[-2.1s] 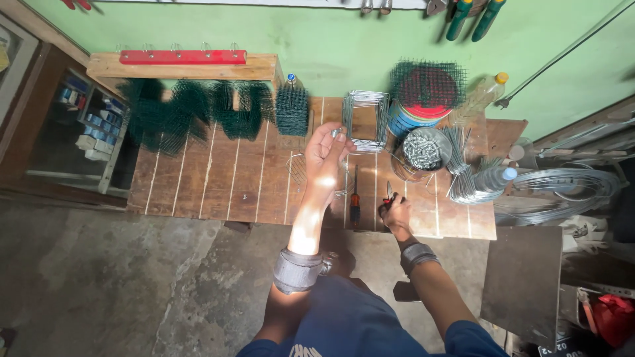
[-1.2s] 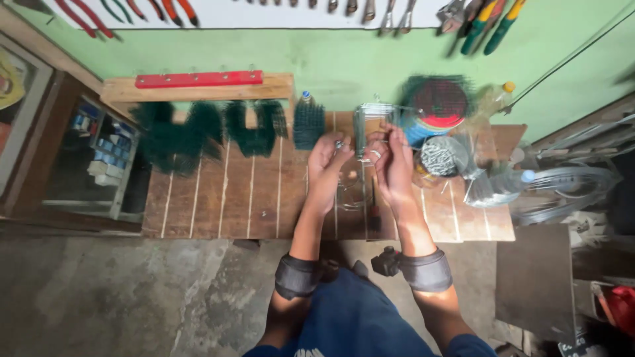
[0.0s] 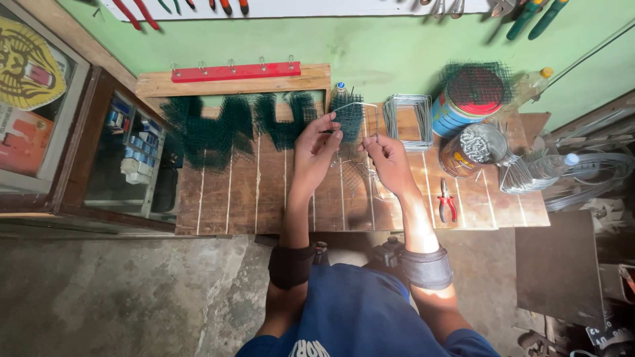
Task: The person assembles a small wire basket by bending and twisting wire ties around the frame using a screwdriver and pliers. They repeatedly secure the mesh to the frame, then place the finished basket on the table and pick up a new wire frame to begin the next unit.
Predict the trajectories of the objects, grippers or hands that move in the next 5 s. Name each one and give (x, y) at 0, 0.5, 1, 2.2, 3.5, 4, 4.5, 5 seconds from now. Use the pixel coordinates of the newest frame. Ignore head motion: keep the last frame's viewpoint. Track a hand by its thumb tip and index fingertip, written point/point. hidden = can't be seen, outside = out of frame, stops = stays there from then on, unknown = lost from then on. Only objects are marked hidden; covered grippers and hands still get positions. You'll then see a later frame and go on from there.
small wire frame with mesh: (357, 129) (354, 136) (360, 142) (354, 148) (320, 153) (318, 169) stops
left hand: (340, 134)/(334, 115) (337, 133)/(335, 117) (355, 139)/(349, 117) (332, 136)/(342, 132) (307, 162)/(302, 154) (312, 182)/(306, 166) (316, 185)/(309, 169) (316, 179)/(307, 162)
right hand: (368, 141)/(361, 149) (363, 147)/(367, 162) (367, 155)/(368, 170) (368, 162)/(363, 158) (329, 170)/(328, 158) (323, 181)/(326, 173) (322, 178)/(326, 169) (333, 177)/(334, 163)

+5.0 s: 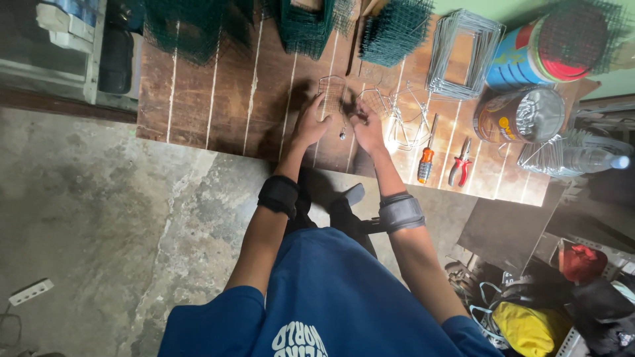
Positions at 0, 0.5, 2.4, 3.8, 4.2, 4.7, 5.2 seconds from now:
long bent wire: hidden hidden hidden (540, 163) (621, 176) outside outside
left hand: (331, 118)/(324, 91) (374, 102)/(367, 67) outside/(609, 91) (525, 165)/(526, 160) (609, 168)/(585, 152) outside outside
right hand: (352, 119)/(358, 99) (441, 118)/(456, 96) (606, 105)/(605, 114) (557, 166)/(555, 155) outside outside outside

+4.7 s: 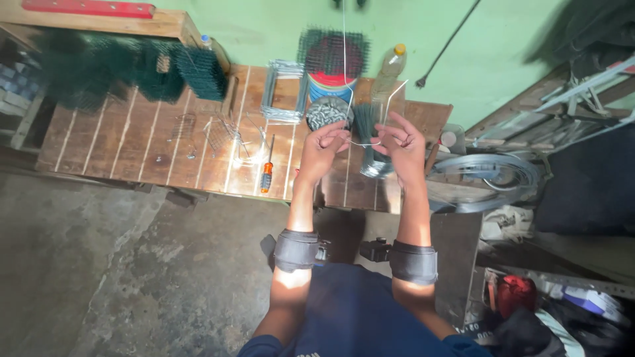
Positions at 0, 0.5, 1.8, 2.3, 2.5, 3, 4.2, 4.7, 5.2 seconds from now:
long bent wire: (357, 139) (307, 107) (213, 109) (203, 100) (187, 96) (115, 86) (91, 71) (84, 67) (86, 67)
left hand: (342, 132)/(344, 120) (296, 121)/(304, 109) (208, 110)/(212, 102) (197, 100)/(198, 90) (177, 97)/(176, 84) (108, 93)/(103, 78) (85, 80)/(87, 65) (78, 77)/(80, 62) (79, 74)/(81, 60)
right hand: (383, 134)/(391, 111) (339, 111)/(340, 91) (315, 107)/(313, 100) (315, 101)/(317, 94) (302, 94)/(304, 86) (226, 95)/(230, 86) (194, 81)/(199, 37) (187, 70)/(196, 34) (191, 71)/(198, 41)

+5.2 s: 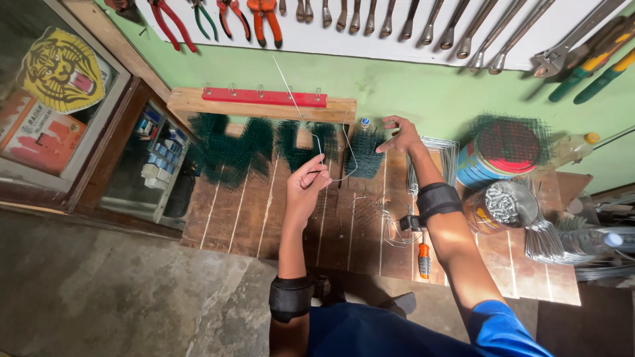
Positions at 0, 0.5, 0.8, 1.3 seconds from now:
long bent wire: (330, 164) (333, 151) (354, 154) (386, 181)
small green mesh piece: (371, 141) (391, 105) (428, 128) (448, 171)
left hand: (326, 172)/(323, 156) (327, 161)/(324, 145) (350, 159)/(348, 141) (375, 186)/(375, 164)
right hand: (378, 152)/(383, 121) (403, 114)/(402, 103) (440, 131)/(432, 139) (451, 178)/(456, 157)

